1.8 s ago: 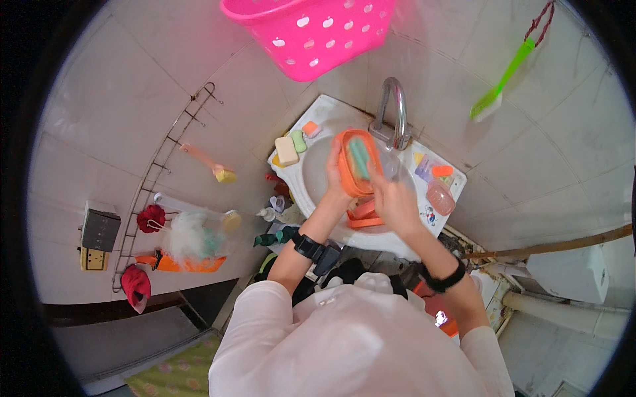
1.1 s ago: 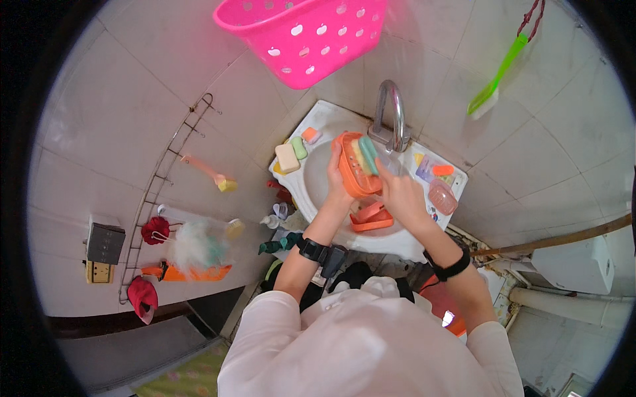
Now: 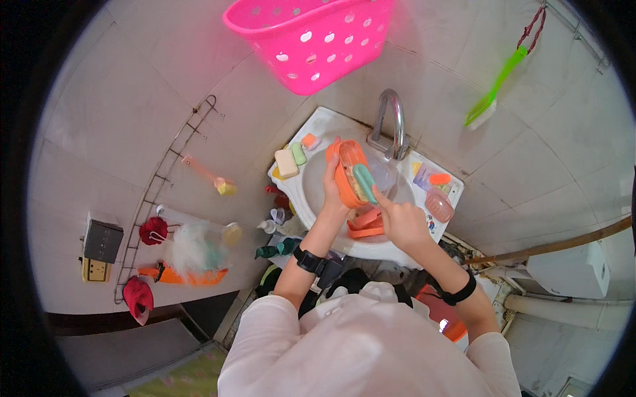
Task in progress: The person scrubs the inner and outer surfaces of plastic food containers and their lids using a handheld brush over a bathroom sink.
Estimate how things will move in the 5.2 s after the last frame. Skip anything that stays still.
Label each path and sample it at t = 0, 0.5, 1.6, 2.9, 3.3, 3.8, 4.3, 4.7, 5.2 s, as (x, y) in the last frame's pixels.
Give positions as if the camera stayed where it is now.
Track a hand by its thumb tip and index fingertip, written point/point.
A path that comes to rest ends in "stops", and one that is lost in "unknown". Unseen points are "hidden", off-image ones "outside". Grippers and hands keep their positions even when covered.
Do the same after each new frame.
orange plastic soap dish: (352, 174) (349, 161) (351, 165) (346, 182) (349, 190) (355, 205) (357, 197) (353, 180) (369, 177)
teal scrub brush: (375, 199) (382, 206) (394, 181) (397, 175) (398, 194) (406, 184) (410, 176) (406, 186) (390, 188)
left hand: (331, 152)/(337, 137) (348, 154)/(343, 123) (351, 144)/(360, 139) (354, 149)/(366, 160) (358, 157)/(372, 175) (364, 173)/(385, 194) (367, 163)/(387, 184) (350, 150)/(380, 163) (347, 154)/(368, 151)
right hand: (387, 212)/(378, 186) (394, 210)/(378, 191) (404, 197)/(382, 176) (408, 188)/(385, 170) (412, 205)/(387, 188) (420, 194)/(395, 183) (419, 186)/(396, 173) (419, 194)/(404, 176) (395, 192)/(388, 172)

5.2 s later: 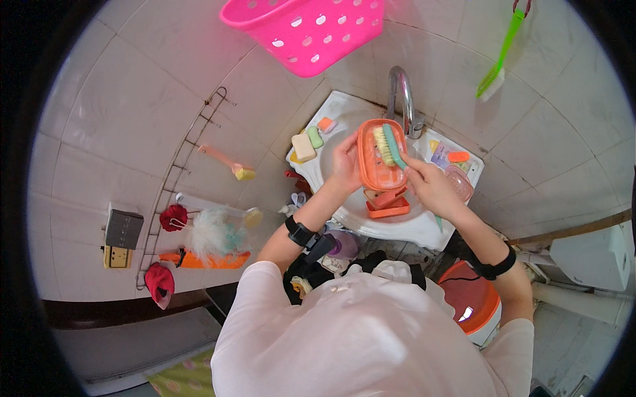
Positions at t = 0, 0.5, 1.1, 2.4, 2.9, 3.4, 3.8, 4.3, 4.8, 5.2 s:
orange plastic soap dish: (382, 156) (376, 143) (382, 149) (381, 179) (375, 183) (375, 189) stops
teal scrub brush: (401, 165) (386, 176) (386, 167) (403, 162) (395, 167) (395, 173) stops
left hand: (358, 133)/(379, 129) (344, 123)/(367, 117) (353, 131)/(370, 125) (367, 158)/(373, 150) (365, 162)/(372, 153) (364, 165)/(370, 158) (360, 167)/(366, 159) (360, 171)/(366, 159) (364, 170)/(370, 160) (366, 168)/(371, 161)
right hand: (407, 169)/(399, 149) (395, 183)/(386, 158) (398, 182)/(390, 155) (391, 178)/(405, 142) (385, 184)/(398, 147) (384, 191)/(399, 153) (387, 191)/(401, 153) (383, 195)/(397, 156) (384, 197)/(398, 157) (386, 198)/(402, 158)

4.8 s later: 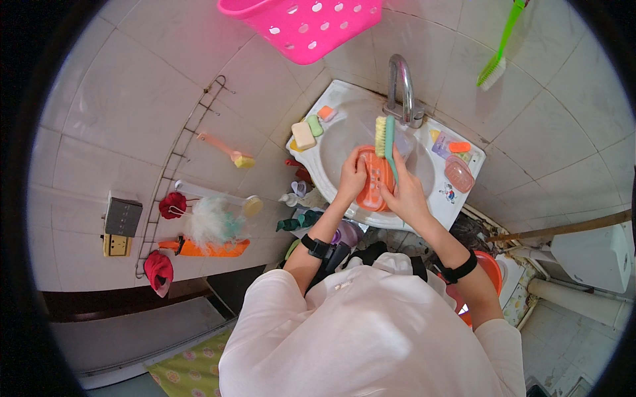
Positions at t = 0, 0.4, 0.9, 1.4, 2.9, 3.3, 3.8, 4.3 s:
orange plastic soap dish: (374, 179) (376, 179) (382, 181) (380, 180) (351, 156) (359, 151) (373, 140) (407, 151)
teal scrub brush: (392, 162) (396, 163) (407, 164) (402, 161) (359, 161) (371, 156) (444, 189) (445, 198)
left hand: (364, 157)/(370, 148) (366, 155)/(371, 148) (369, 162)/(370, 154) (367, 164)/(371, 151) (327, 129)/(353, 125) (335, 129)/(358, 124) (350, 116)/(380, 118) (403, 147)/(406, 141)
right hand: (383, 184)/(398, 144) (386, 186)/(402, 146) (393, 181)/(409, 150) (388, 181)/(404, 148) (372, 170)/(363, 148) (381, 171)/(374, 148) (436, 206)/(442, 203) (443, 215)/(452, 208)

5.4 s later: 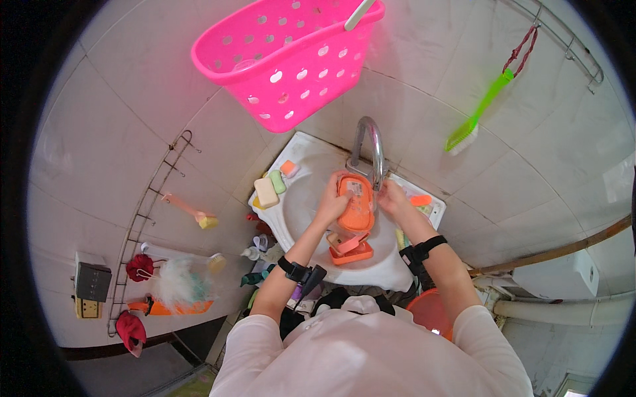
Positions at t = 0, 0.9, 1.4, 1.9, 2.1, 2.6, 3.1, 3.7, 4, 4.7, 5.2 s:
orange plastic soap dish: (356, 202) (371, 212) (372, 218) (371, 207) (367, 204) (382, 194) (373, 194) (369, 196) (372, 196) (374, 202) (379, 205)
left hand: (351, 191)/(347, 172) (368, 197)/(361, 183) (369, 197)/(362, 186) (370, 194)/(361, 178) (363, 194)/(354, 178) (364, 185)/(359, 176) (366, 188)/(367, 183) (358, 187)/(367, 182) (360, 188)/(368, 184) (367, 186)/(356, 178) (363, 179)/(379, 182)
right hand: (380, 176)/(374, 175) (372, 202)/(373, 198) (374, 198)/(368, 194) (380, 189)/(374, 190) (376, 200)/(375, 189) (391, 191)/(389, 191) (387, 192)/(383, 187) (384, 198)/(380, 190) (385, 199)/(380, 193) (390, 197)/(383, 192) (371, 205)/(372, 188)

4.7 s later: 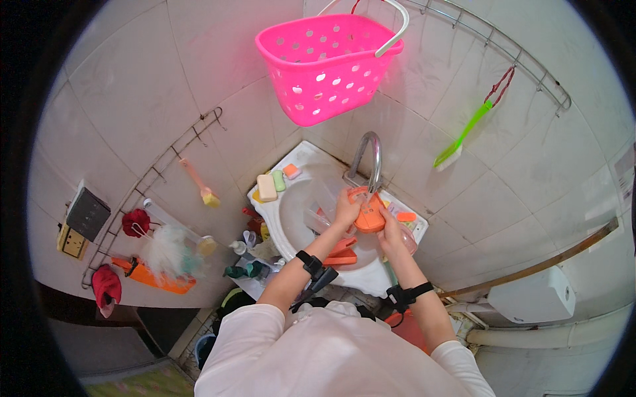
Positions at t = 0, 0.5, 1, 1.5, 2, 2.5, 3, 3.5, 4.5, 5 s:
orange plastic soap dish: (368, 211) (373, 213) (365, 206) (372, 207) (388, 205) (364, 203) (353, 202) (354, 202) (365, 222) (366, 218)
left hand: (364, 197)/(355, 189) (362, 189)/(375, 194) (354, 194)/(366, 196) (370, 202)/(366, 195) (368, 204)/(367, 203) (347, 198)/(351, 189) (341, 200)/(343, 183) (344, 200)/(345, 185) (355, 218)/(357, 198) (356, 216)/(355, 195)
right hand: (383, 208)/(377, 204) (366, 210)/(369, 197) (354, 221)/(361, 204) (377, 215)/(393, 198) (396, 196)/(404, 183) (389, 189)/(382, 195) (366, 205)/(366, 199) (366, 190)/(364, 193) (367, 204)/(367, 201) (368, 203)/(368, 195)

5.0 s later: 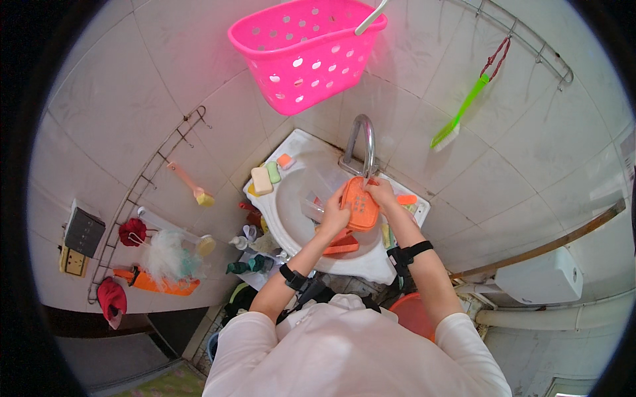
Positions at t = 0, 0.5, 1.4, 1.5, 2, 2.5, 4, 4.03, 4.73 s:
left hand: (348, 202)/(346, 181) (354, 203)/(349, 186) (353, 201)/(348, 183) (352, 203)/(347, 185) (350, 201)/(345, 183) (350, 201)/(344, 184) (361, 194)/(354, 184) (360, 195)/(354, 185) (355, 206)/(343, 188)

